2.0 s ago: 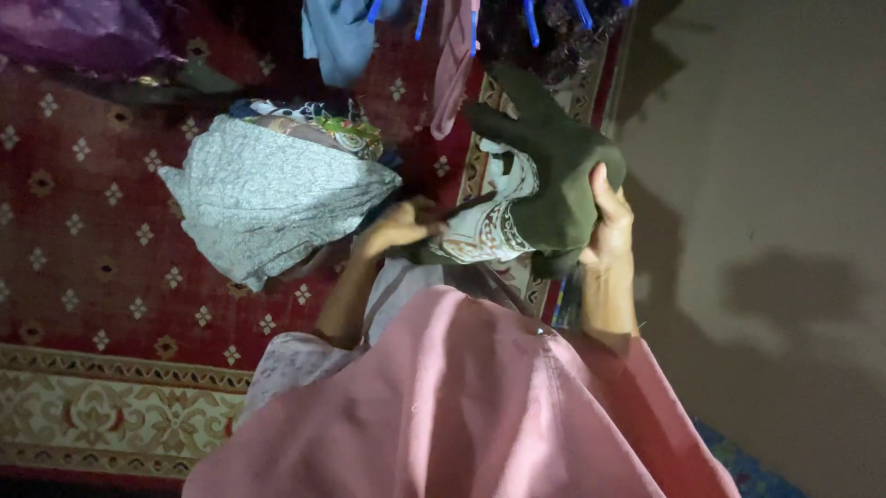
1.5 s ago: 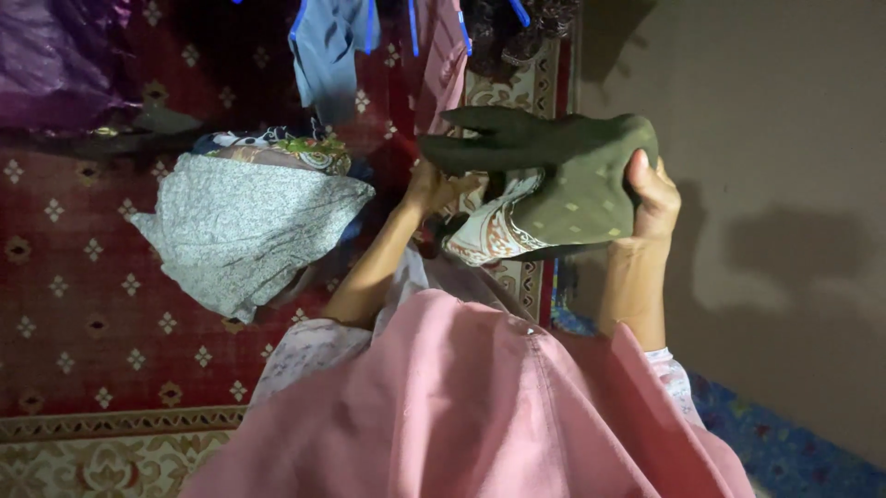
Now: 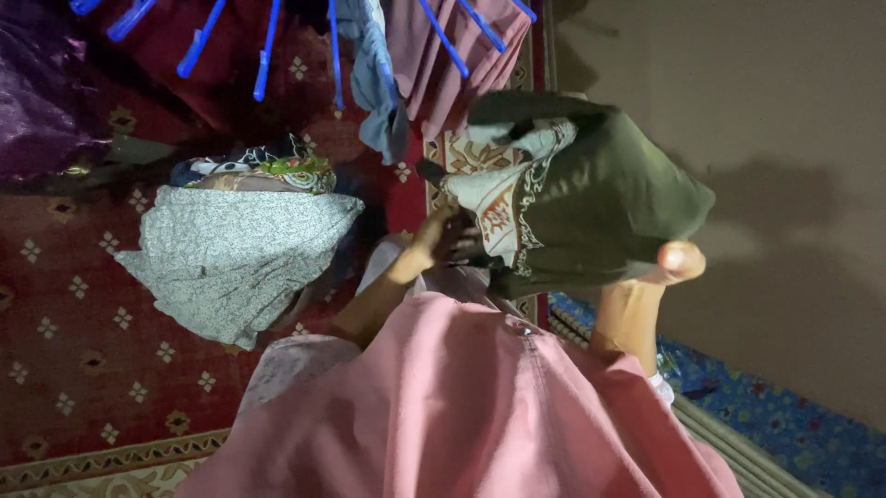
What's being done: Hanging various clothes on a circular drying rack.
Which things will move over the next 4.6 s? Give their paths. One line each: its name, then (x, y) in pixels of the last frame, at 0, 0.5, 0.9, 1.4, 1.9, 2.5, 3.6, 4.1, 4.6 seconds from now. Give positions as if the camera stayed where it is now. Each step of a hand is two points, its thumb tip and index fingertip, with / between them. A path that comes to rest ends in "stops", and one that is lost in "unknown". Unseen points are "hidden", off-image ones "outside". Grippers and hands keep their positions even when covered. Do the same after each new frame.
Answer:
dark green garment with white patterned panel: (568, 194) (570, 223) (566, 208) (511, 208) (489, 204) (328, 192) (329, 194) (342, 195) (399, 193)
blue circular drying rack: (332, 30) (332, 30) (332, 30) (332, 30) (332, 30) (332, 30) outside outside outside
left hand: (453, 205)/(468, 217) (468, 211)/(467, 163) (401, 161)/(416, 152) (359, 159)/(364, 160) (342, 161)/(338, 160) (59, 195)/(60, 198) (221, 68)/(202, 55) (258, 70)/(238, 53) (328, 96)/(312, 61)
right hand: (669, 253)/(649, 194) (708, 268)/(683, 223) (719, 259)/(698, 233) (658, 211)/(655, 191) (633, 204)/(634, 192) (565, 199)/(558, 180) (459, 229)/(466, 230) (490, 224)/(486, 220) (575, 212)/(578, 201)

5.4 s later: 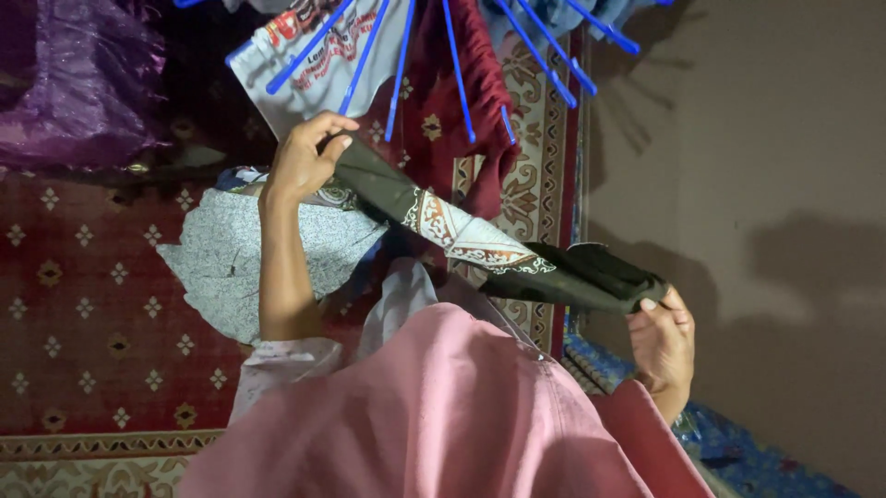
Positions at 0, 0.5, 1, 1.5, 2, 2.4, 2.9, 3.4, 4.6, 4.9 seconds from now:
dark green garment with white patterned panel: (478, 242) (510, 230) (520, 180) (526, 166) (523, 160) (492, 109) (509, 113) (511, 116) (453, 57) (451, 70)
blue circular drying rack: (446, 30) (404, 12) outside stops
left hand: (348, 140)/(352, 123) (383, 114)/(387, 103) (423, 41)/(427, 32) (456, 26)/(459, 21) (465, 11)/outside outside (486, 60)/(485, 63) (488, 64)/(490, 65) outside (430, 20)/(427, 13)
right hand: (647, 303)/(647, 286) (665, 303)/(669, 281) (635, 282)/(638, 276) (618, 276)/(620, 273) (616, 283)/(615, 293) (568, 224)/(570, 223) (578, 220)/(580, 215) (579, 222)/(582, 228) (502, 141)/(482, 149) (501, 153)/(482, 156)

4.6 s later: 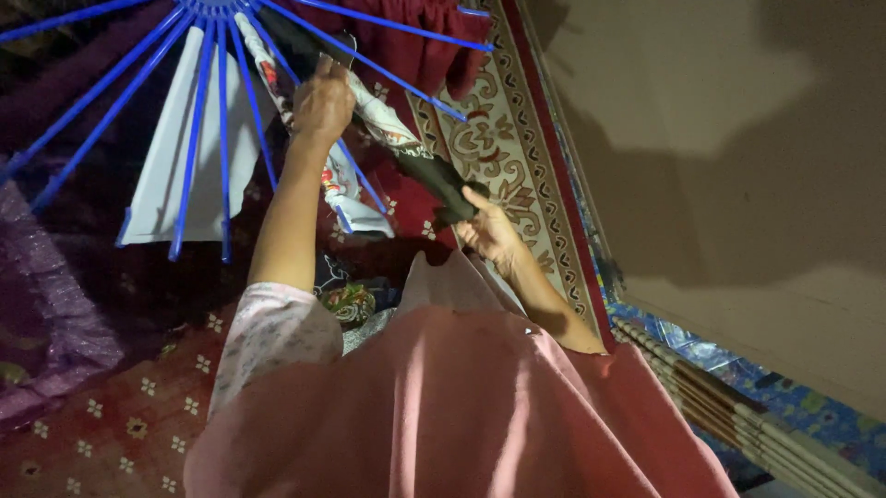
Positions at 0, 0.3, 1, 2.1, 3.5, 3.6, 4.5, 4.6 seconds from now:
dark green garment with white patterned panel: (388, 131) (391, 145) (372, 118) (360, 71) (361, 117) (358, 111) (388, 159) (392, 163)
blue circular drying rack: (215, 7) (215, 7) (215, 7) (215, 7) (253, 30) (253, 28) (279, 10) (284, 9)
left hand: (348, 86)/(340, 71) (353, 108)/(348, 103) (381, 142)/(381, 125) (375, 108)/(375, 91) (389, 170)/(388, 169) (382, 146)/(363, 119) (384, 122)/(363, 91) (385, 126)/(371, 105)
right hand: (465, 190)/(451, 200) (468, 202)/(454, 208) (437, 190)/(421, 191) (441, 194)/(434, 172) (425, 236)/(432, 219) (424, 241)/(431, 227) (420, 253)/(428, 236) (421, 253)/(425, 235)

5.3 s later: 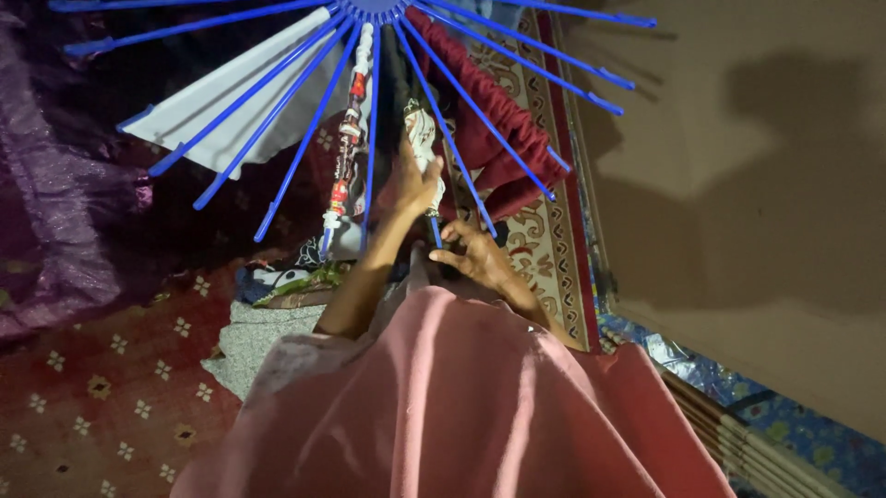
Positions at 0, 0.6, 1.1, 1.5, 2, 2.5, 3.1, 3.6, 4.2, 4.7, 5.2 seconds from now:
dark green garment with white patterned panel: (422, 138) (410, 139) (402, 141) (405, 146) (405, 151) (417, 157) (414, 150) (403, 138) (394, 126) (398, 121) (406, 127)
blue circular drying rack: (374, 8) (360, 21) (357, 39) (350, 37) (345, 39) (356, 62) (356, 62) (356, 62) (356, 62) (356, 62) (326, 24)
left hand: (440, 157)/(398, 125) (421, 172)/(391, 150) (404, 155)/(394, 154) (402, 128)/(361, 100) (427, 190)/(403, 174) (446, 207)/(425, 191) (437, 201)/(421, 188) (442, 213)/(420, 204) (428, 212)/(422, 201) (415, 157)/(415, 148) (428, 164)/(431, 163)
right hand: (442, 250)/(442, 237) (433, 260)/(434, 245) (419, 236)/(428, 231) (420, 239)/(428, 230) (423, 263)/(435, 231) (481, 282)/(479, 270) (519, 278)/(510, 276) (509, 292)/(504, 290) (478, 253)/(470, 245) (451, 206)/(457, 189) (450, 214)/(455, 199)

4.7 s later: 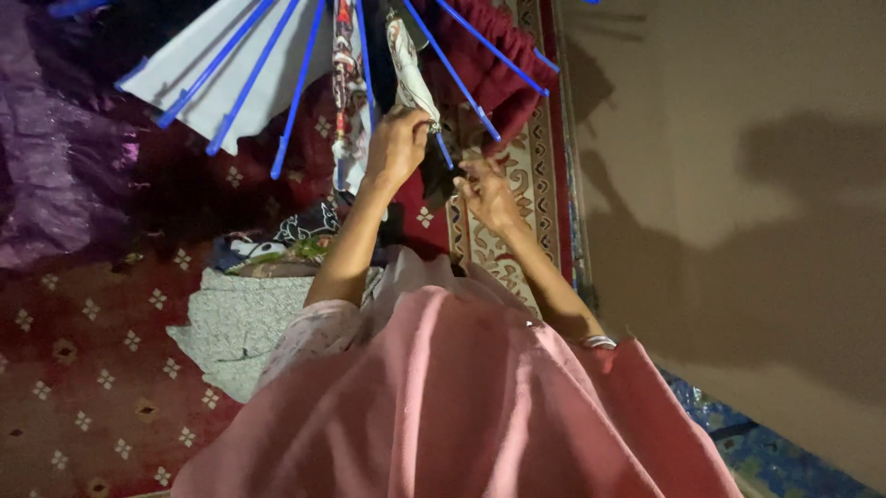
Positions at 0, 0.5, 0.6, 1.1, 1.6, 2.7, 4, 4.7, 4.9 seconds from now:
dark green garment with white patterned panel: (411, 83) (416, 93) (416, 92) (427, 117) (421, 121) (417, 105) (408, 119) (410, 115) (407, 111)
blue circular drying rack: (360, 7) outside outside outside outside outside outside (367, 2) (364, 10)
left hand: (426, 124)/(427, 115) (435, 135)/(438, 134) (435, 135)/(437, 131) (425, 118)/(418, 91) (414, 90)/(399, 59) (436, 170)/(433, 138) (433, 193)/(401, 179) (442, 188)/(421, 187) (440, 186)/(425, 187)
right hand: (457, 180)/(464, 164) (454, 190)/(460, 174) (457, 190)/(461, 183) (453, 202)/(454, 195) (445, 209)/(451, 195) (467, 192)/(475, 172) (473, 192)/(473, 179) (479, 185)/(502, 163) (459, 203)/(476, 181)

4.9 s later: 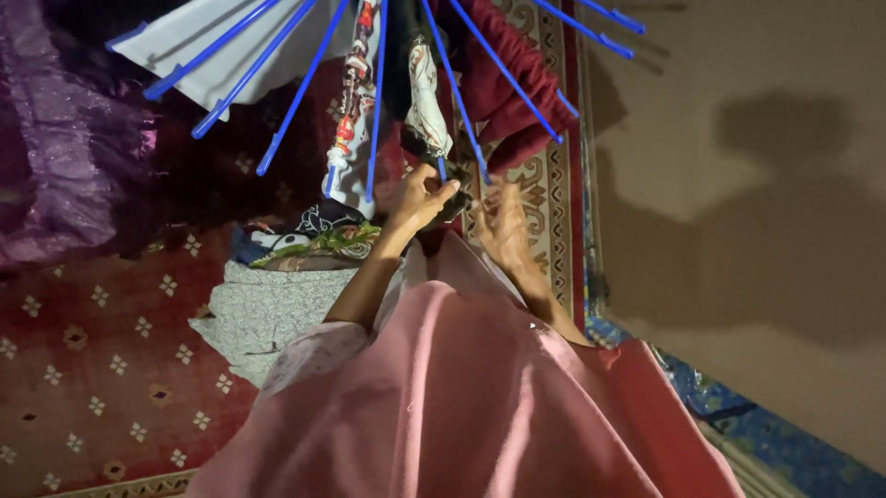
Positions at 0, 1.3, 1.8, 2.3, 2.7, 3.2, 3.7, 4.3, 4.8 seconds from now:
blue circular drying rack: (390, 7) outside outside outside (398, 6) (397, 18) (398, 23) (404, 10) outside
left hand: (458, 183)/(442, 184) (442, 139)/(427, 125) (428, 109)/(414, 86) (430, 101)/(418, 59) (445, 144)/(437, 109) (448, 163)/(454, 157) (447, 155)/(455, 145) (438, 152)/(450, 139) (447, 135)/(441, 117)
right hand: (477, 200)/(494, 178) (448, 214)/(459, 199) (452, 219)/(462, 201) (450, 218)/(460, 200) (448, 211)/(459, 193) (451, 212)/(461, 195) (453, 206)/(463, 190) (455, 205)/(465, 192) (453, 221)/(459, 204)

